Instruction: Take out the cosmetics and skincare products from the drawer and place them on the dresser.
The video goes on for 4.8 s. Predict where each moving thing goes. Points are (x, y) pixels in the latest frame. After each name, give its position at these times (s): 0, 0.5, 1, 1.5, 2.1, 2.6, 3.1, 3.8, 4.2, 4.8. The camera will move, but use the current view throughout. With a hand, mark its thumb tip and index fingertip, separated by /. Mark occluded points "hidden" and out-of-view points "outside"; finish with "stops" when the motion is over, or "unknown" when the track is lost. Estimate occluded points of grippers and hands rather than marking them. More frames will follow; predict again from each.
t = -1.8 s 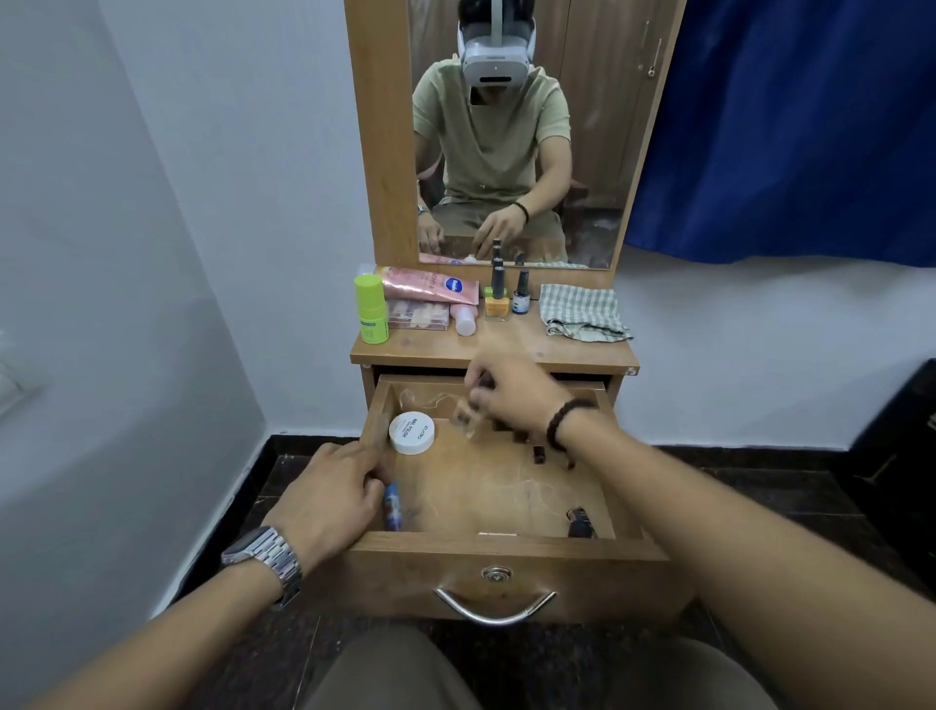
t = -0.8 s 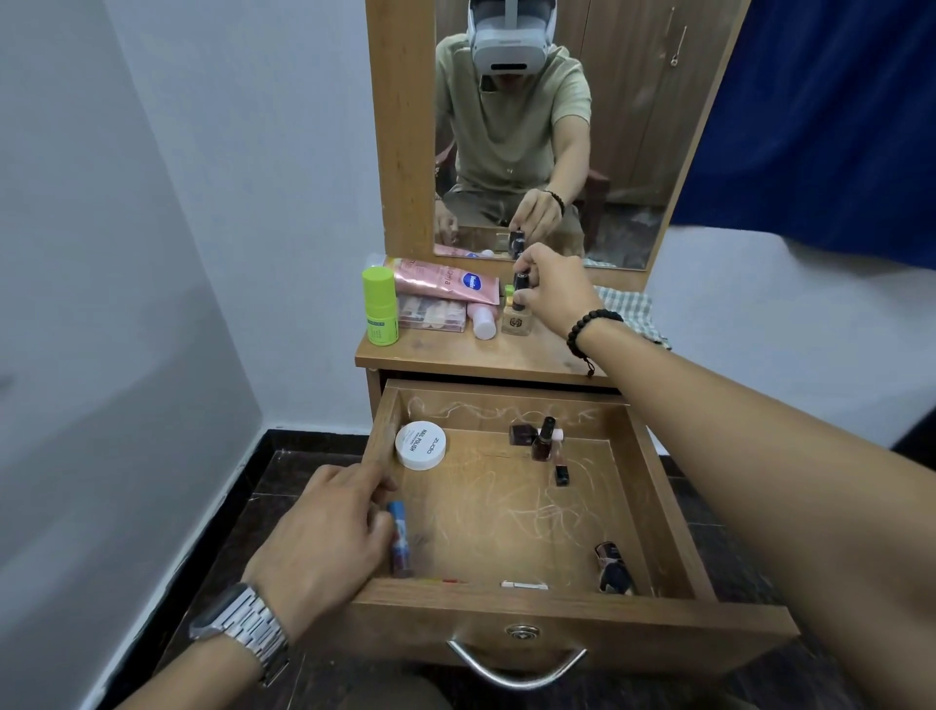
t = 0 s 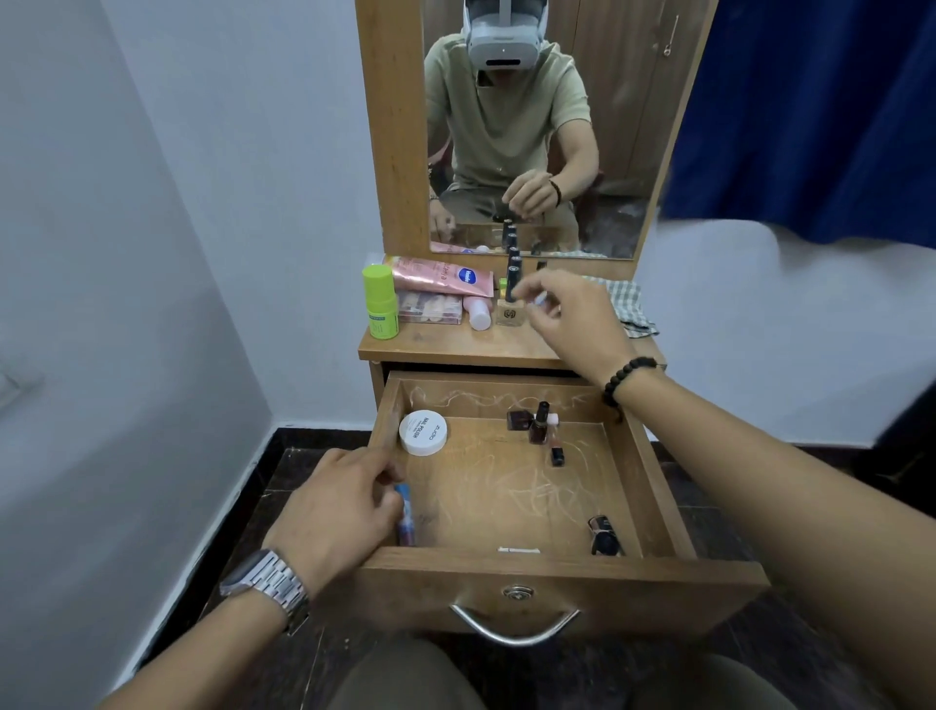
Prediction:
dark red nail polish with black cap: (538, 423) (538, 423) (532, 433) (547, 332) (538, 300) stops
dark nail polish with pale pink cap: (526, 420) (526, 420) (526, 420) (526, 420) (526, 420) (526, 420) (526, 420) (516, 424) (514, 423) (558, 295)
left hand: (392, 480)/(404, 470) (394, 480)/(406, 474) (393, 480)/(405, 479) (397, 480)/(407, 478) (394, 487)/(402, 485) stops
right hand: (531, 303)/(514, 293) (553, 423)/(532, 417) (536, 442)/(526, 430) (551, 331)/(549, 325) (546, 297)/(540, 277) (548, 293)/(540, 270) (567, 282)/(563, 261) (548, 411)/(538, 412) (523, 412)/(511, 414) (567, 279)/(562, 268)

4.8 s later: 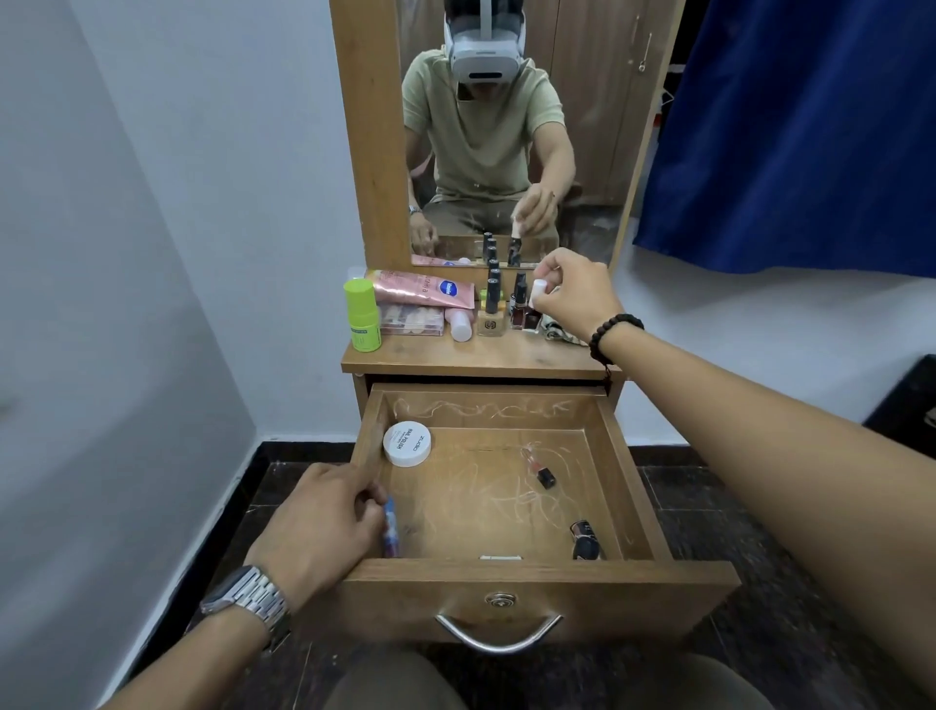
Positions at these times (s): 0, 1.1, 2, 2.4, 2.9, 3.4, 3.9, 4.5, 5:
round white cream jar: (407, 444) (407, 444) (400, 449) (416, 348) (403, 342) stops
blue lip balm tube: (390, 527) (390, 527) (390, 527) (390, 527) (390, 527) (390, 511) (442, 499) (463, 414) (446, 323)
left hand: (373, 498)/(383, 499) (374, 492)/(384, 494) (376, 490)/(388, 488) (375, 487)/(388, 486) (368, 487)/(385, 484) (369, 494)/(381, 495) (384, 495)/(391, 466) (482, 440)/(470, 417) (456, 320)/(440, 311)
right hand: (545, 290)/(539, 279) (518, 280)/(514, 271) (393, 460)/(402, 419) (411, 369)/(417, 345) (402, 341)/(403, 333) (402, 524)/(414, 532) (440, 497)/(460, 493) (498, 404)/(498, 387) (532, 414)/(529, 396)

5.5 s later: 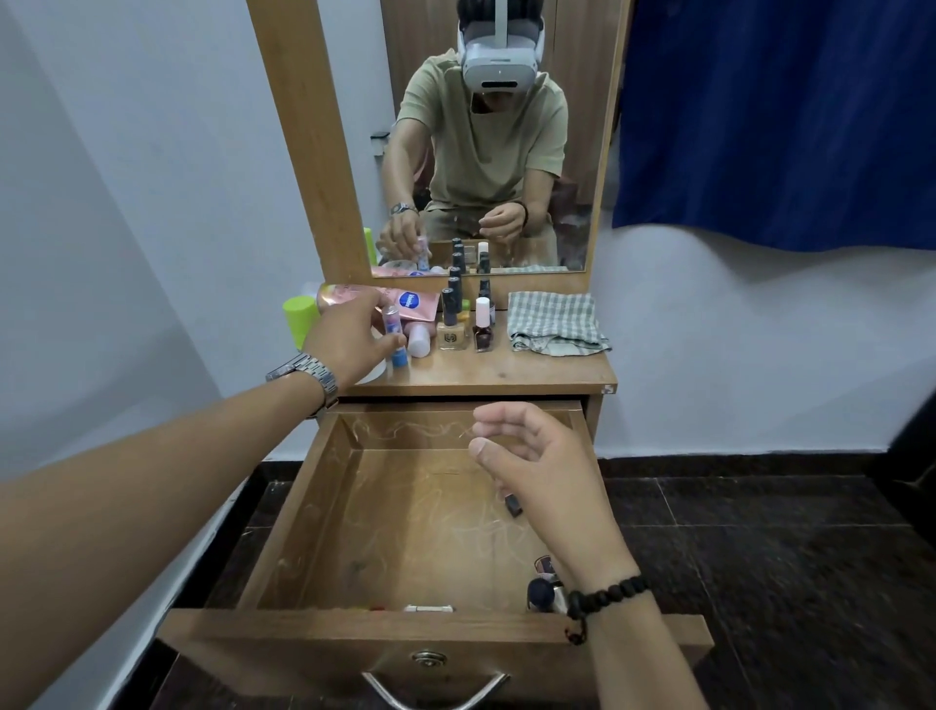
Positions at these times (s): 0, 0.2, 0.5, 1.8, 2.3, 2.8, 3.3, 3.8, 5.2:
red lip balm tube: hidden hidden hidden (406, 605) (391, 558) (430, 469) (452, 461) (376, 351) (388, 362)
left hand: (403, 340)/(389, 313) (424, 321)/(417, 279) (442, 574)/(462, 580) (408, 590)/(425, 587) (402, 537)/(409, 534) (432, 453)/(435, 430) (462, 475)/(460, 460) (393, 355)/(377, 339) (368, 591)/(390, 605)
right hand: (471, 442)/(474, 418) (503, 430)/(507, 411) (501, 519)/(493, 495) (479, 592)/(495, 578) (490, 588)/(487, 569) (483, 587)/(487, 554) (448, 464)/(461, 459) (451, 457)/(464, 434) (468, 587)/(471, 580)

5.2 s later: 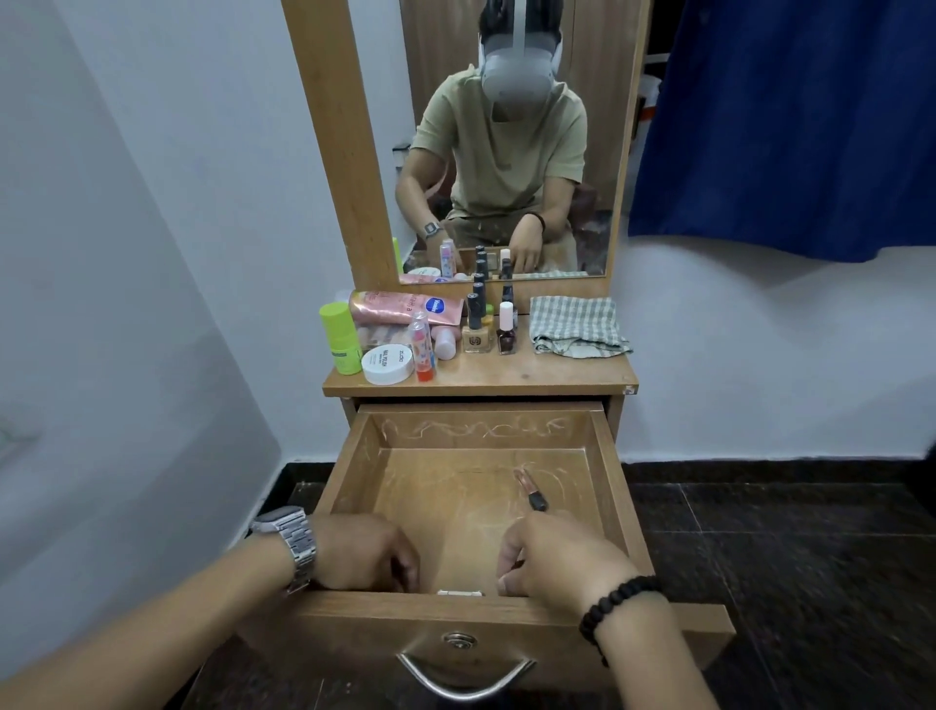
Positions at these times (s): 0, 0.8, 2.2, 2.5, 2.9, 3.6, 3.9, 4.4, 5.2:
yellow lip balm tube: hidden (375, 561) (504, 410) (466, 339) (454, 341) (446, 347) stops
gold nail polish with patterned cap: hidden hidden (574, 577) (574, 577) (574, 577) (574, 577) (574, 577) (544, 530) (498, 458)
left hand: (399, 581)/(420, 595) (415, 527)/(430, 532) (504, 432)/(510, 403) (476, 340)/(483, 310) (458, 327)/(460, 317) (453, 327)/(457, 316) (489, 284)/(483, 288) (482, 528)/(485, 528) (427, 531)/(419, 545)
right hand: (495, 577)/(498, 571) (508, 564)/(512, 569) (502, 422)/(515, 404) (512, 421)/(522, 397) (512, 428)/(519, 409) (488, 544)/(482, 514) (569, 515)/(550, 513) (580, 541)/(566, 528) (492, 472)/(502, 426)

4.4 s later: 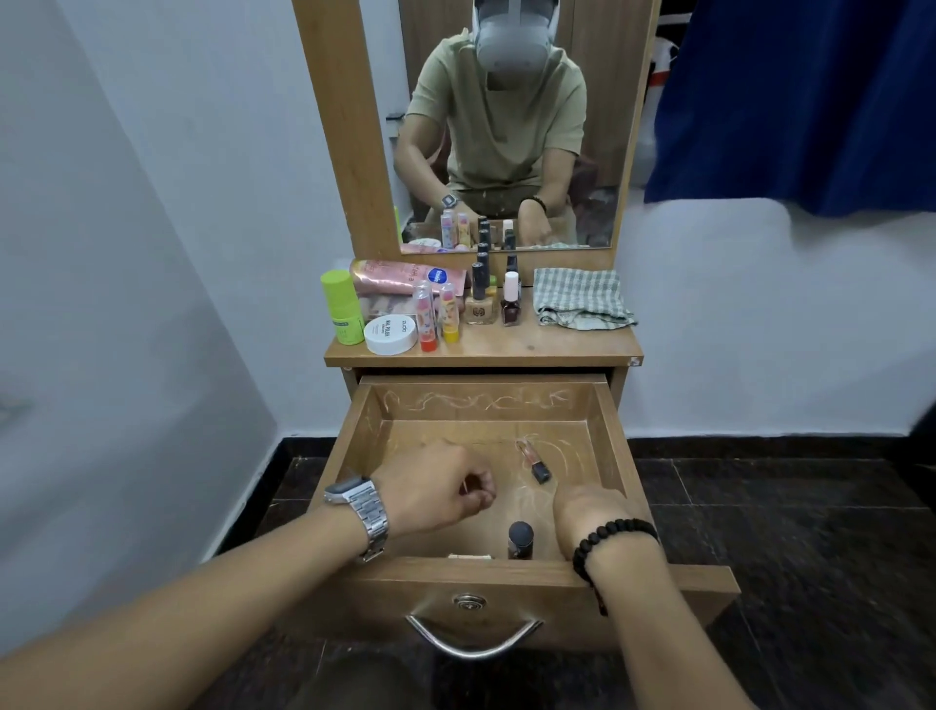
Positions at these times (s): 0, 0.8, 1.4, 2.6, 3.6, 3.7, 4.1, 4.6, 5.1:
gold nail polish with patterned cap: (557, 493) (512, 422) (488, 353) (478, 311) stops
slim lip gloss with black cap: (534, 461) (534, 461) (534, 461) (534, 461) (535, 469) (529, 458) (521, 354) (507, 322) (499, 318)
left hand: (489, 495)/(491, 496) (435, 498)/(426, 512) (435, 501)/(432, 514) (437, 502)/(436, 508) (435, 508)/(431, 520) (435, 508)/(431, 522) (436, 510)/(436, 521) (436, 510)/(437, 516) (435, 506)/(436, 512)
right hand: (585, 508)/(571, 496) (501, 439)/(512, 394) (490, 352)/(498, 315) (481, 322)/(480, 291) (531, 470)/(536, 451) (535, 465)/(534, 445) (513, 369)/(516, 355) (506, 334)/(516, 308) (499, 335)/(516, 313)

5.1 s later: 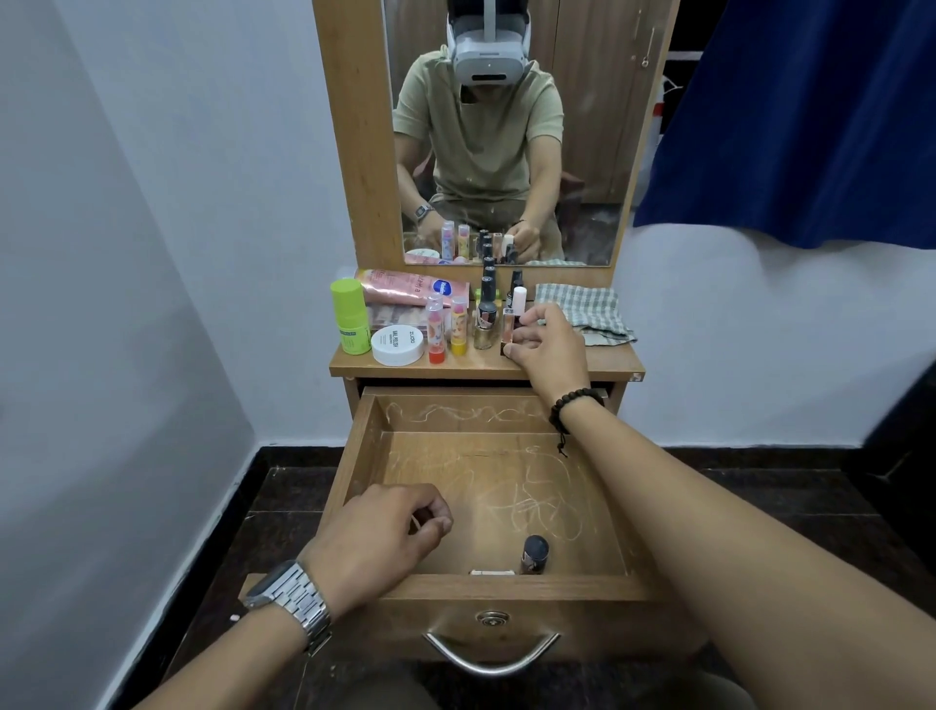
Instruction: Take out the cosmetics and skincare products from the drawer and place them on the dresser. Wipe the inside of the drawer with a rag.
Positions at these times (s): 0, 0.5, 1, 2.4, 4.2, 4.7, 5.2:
nail polish with wide black cap: (534, 553) (534, 553) (527, 556) (534, 331) stops
green checkered rag: (585, 313) (585, 313) (585, 313) (585, 313) (533, 428) stops
left hand: (451, 518)/(451, 523) (448, 518)/(448, 529) (464, 535)/(451, 574) (466, 536)/(454, 574) (344, 533)/(330, 492) (330, 533)/(350, 501) (333, 541)/(352, 515)
right hand: (506, 347)/(523, 327) (552, 526)/(499, 520) (531, 566)/(506, 561) (533, 315)/(563, 289) (557, 421)/(553, 420) unknown

